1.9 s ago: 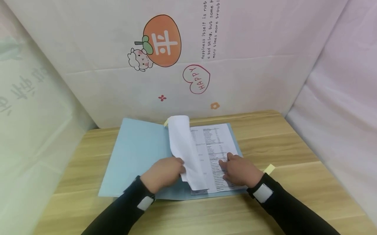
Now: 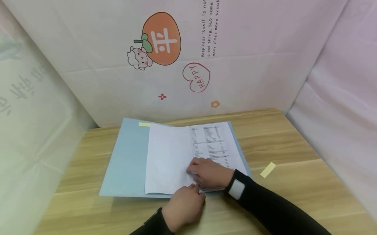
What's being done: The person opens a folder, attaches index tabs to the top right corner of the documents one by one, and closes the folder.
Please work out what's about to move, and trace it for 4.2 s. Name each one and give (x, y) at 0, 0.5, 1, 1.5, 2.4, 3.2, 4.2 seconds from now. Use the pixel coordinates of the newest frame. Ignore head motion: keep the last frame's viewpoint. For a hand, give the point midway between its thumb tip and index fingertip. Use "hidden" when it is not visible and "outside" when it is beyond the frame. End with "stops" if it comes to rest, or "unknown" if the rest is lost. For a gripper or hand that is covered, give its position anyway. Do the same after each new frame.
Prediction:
right hand: (194, 173) (187, 143) (185, 144) (190, 182) (234, 171) (272, 171) (272, 168)

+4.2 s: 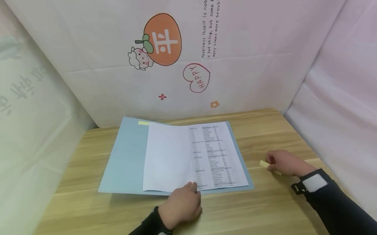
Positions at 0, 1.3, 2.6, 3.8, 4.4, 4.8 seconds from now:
yellow index tab pad: (268, 166) (213, 175) (203, 179) (200, 183) stops
left hand: (203, 205) (211, 183) (206, 180) (206, 184) (206, 186) (204, 188)
right hand: (271, 167) (214, 172) (208, 178) (209, 183) (212, 185) (213, 185)

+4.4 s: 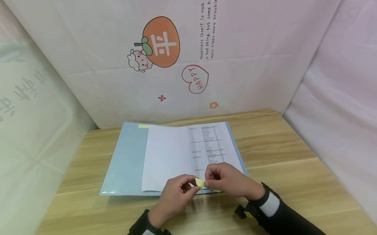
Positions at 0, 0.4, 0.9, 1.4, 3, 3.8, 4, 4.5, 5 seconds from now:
yellow index tab pad: (199, 184) (199, 185) (195, 187) (232, 212) hidden (256, 160) stops
yellow index tab: hidden hidden (209, 178) (227, 161) (241, 154) (240, 150) (240, 149) (213, 164) (209, 162)
left hand: (204, 185) (203, 187) (198, 190) (230, 214) unknown
right hand: (210, 184) (211, 184) (218, 179) (236, 164) (249, 157) (248, 152) (246, 152) (223, 164) (218, 163)

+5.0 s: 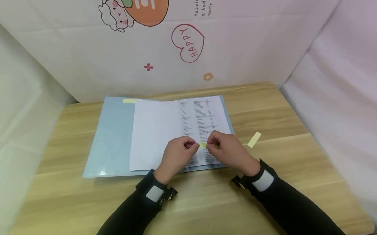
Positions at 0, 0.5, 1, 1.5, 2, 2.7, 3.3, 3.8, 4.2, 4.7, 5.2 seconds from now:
yellow index tab: (203, 145) (204, 145) (217, 134) (229, 119) (228, 105) (216, 99) (217, 98) (216, 100) hidden hidden hidden
left hand: (201, 146) (201, 146) (205, 141) (203, 134) (208, 127) (218, 117) (218, 115) (219, 115) (220, 115) (218, 117) (218, 120)
right hand: (213, 146) (209, 145) (214, 137) (229, 122) (228, 107) (222, 102) (220, 102) (226, 91) (217, 100) (219, 105) (219, 107)

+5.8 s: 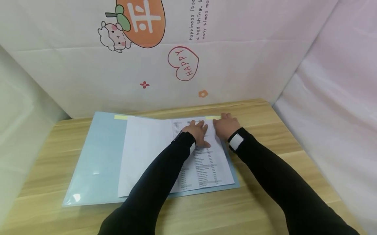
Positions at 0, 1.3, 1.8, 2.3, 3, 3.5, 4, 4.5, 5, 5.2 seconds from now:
printed white sheet: (201, 153) (201, 153) (203, 149) (201, 147) (202, 148) (200, 148) (198, 148) (185, 149) (165, 152) (157, 152)
yellow index tab: (213, 117) (216, 116) (216, 116) (216, 116) (217, 111) (216, 113) (203, 109) (157, 128) (143, 128) (135, 125)
left hand: (212, 135) (220, 167) (213, 164) (207, 162) (218, 159) (227, 150) (216, 160) (190, 162) (171, 162) (158, 162)
right hand: (218, 125) (224, 144) (226, 145) (223, 142) (226, 150) (223, 151) (216, 149) stops

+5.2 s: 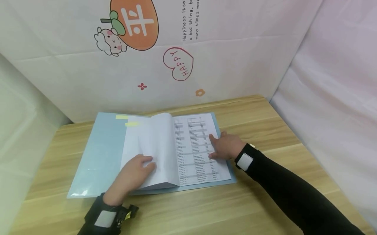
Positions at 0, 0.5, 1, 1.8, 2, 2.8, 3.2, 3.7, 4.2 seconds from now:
printed white sheet: (154, 151) (148, 155) stops
yellow index tab pad: (253, 146) (253, 146) (253, 146) (253, 146) (253, 146) (253, 146) (253, 146) (253, 146) (248, 160)
yellow index tab: (132, 124) (120, 120) stops
left hand: (156, 161) (135, 167) (185, 184) (180, 196) (181, 195) (181, 200) stops

